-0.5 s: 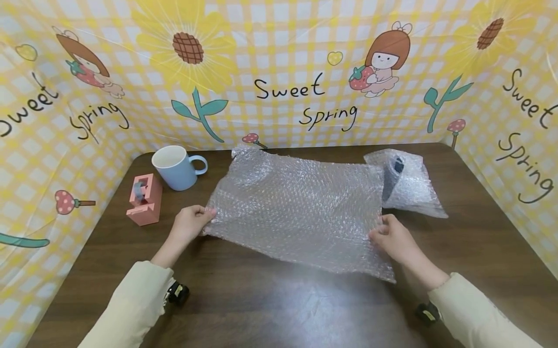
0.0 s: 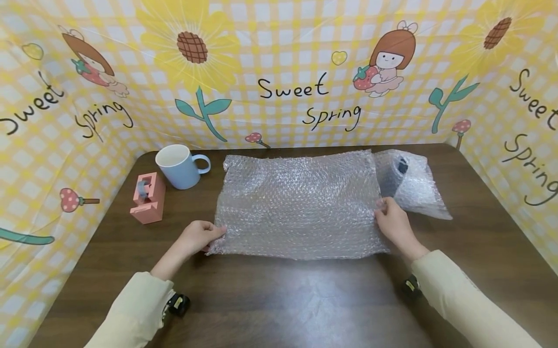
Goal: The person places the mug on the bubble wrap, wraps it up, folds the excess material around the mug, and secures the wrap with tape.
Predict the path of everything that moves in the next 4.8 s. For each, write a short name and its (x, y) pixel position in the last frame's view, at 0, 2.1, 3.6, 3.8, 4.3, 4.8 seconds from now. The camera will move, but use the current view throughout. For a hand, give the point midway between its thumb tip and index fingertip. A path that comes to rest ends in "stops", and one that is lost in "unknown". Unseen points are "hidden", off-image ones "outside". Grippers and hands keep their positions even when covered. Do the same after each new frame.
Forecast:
light blue mug: (179, 167) hidden (224, 149) (257, 161) (300, 190) (303, 193)

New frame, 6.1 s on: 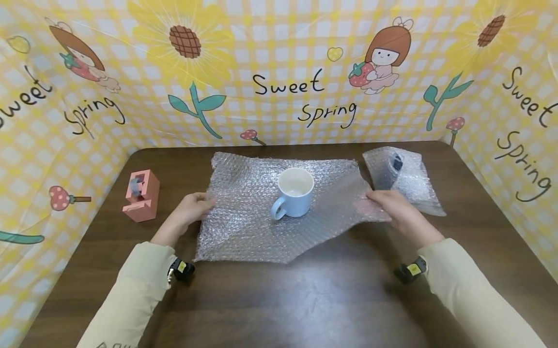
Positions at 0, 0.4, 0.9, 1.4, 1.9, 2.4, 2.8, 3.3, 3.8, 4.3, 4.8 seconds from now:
bubble wrap sheet: (288, 209) (273, 207) (267, 206) (266, 206) (266, 205) (266, 203) (274, 206) (280, 209) (285, 211) stops
left hand: (205, 198) (203, 196) (203, 198) (206, 191) (213, 171) (221, 166) (245, 174) (266, 179) (279, 188) (280, 175) (278, 174)
right hand: (352, 197) (327, 173) (305, 168) (297, 184) (301, 194) (303, 198) (302, 196) (302, 197) (301, 198) (299, 197) (297, 195)

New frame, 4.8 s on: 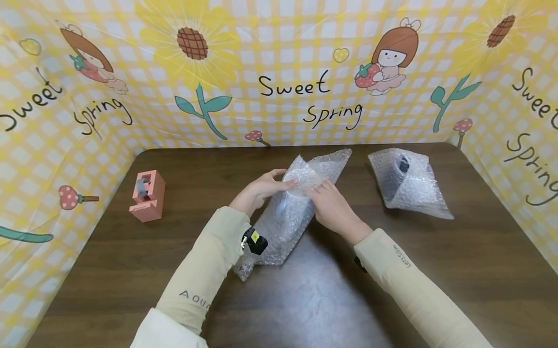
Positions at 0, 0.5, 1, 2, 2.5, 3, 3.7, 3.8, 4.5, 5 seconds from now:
left hand: (283, 175) (284, 176) (285, 178) (283, 179) (284, 180) (284, 179) (283, 178) (283, 178) (275, 171) (251, 220)
right hand: (302, 196) (308, 190) (307, 185) (328, 177) (322, 172) (316, 177) (302, 166) stops

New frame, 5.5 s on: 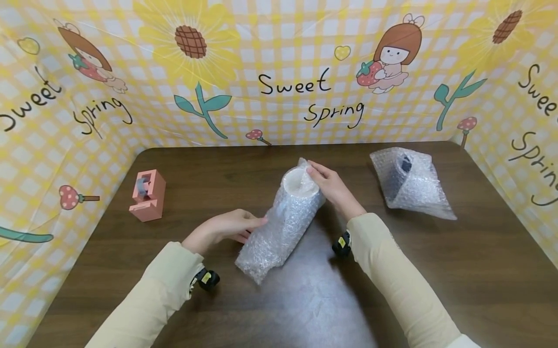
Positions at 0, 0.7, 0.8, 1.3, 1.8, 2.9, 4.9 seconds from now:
bubble wrap sheet: (286, 216) (295, 205) stops
left hand: (254, 221) (260, 208) (262, 208) (273, 193) (286, 187) (279, 173) (142, 194)

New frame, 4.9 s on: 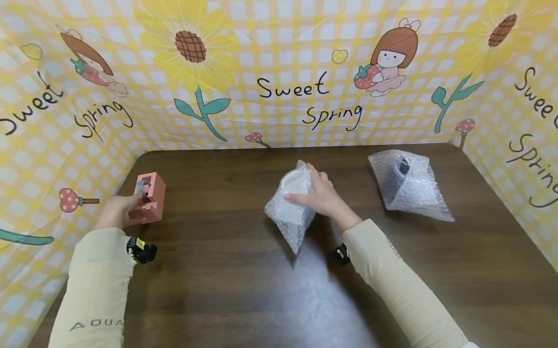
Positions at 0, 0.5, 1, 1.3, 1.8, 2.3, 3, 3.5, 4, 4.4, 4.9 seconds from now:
strip of clear tape: hidden hidden hidden hidden hidden hidden (130, 205) (133, 210) (134, 213) (125, 219) (127, 214)
left hand: (142, 196) (136, 196) (129, 194) (132, 194) (120, 201) (109, 207) (114, 206) (116, 214) (122, 213) (126, 216) (122, 218)

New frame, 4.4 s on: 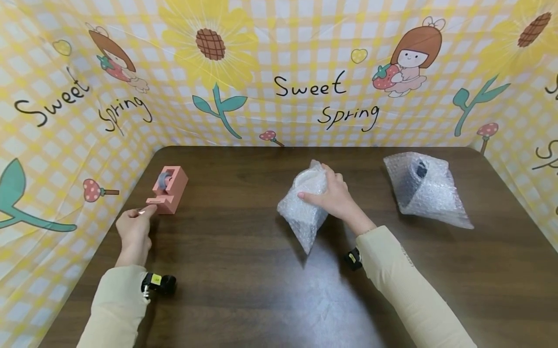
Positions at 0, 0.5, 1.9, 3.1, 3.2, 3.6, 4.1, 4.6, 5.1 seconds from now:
strip of clear tape: (143, 211) (145, 207) (292, 177) (307, 175) (307, 175) (313, 173) (318, 175) stops
left hand: (144, 208) (141, 210) (278, 188) (292, 187) (293, 187) (292, 188) (298, 187) stops

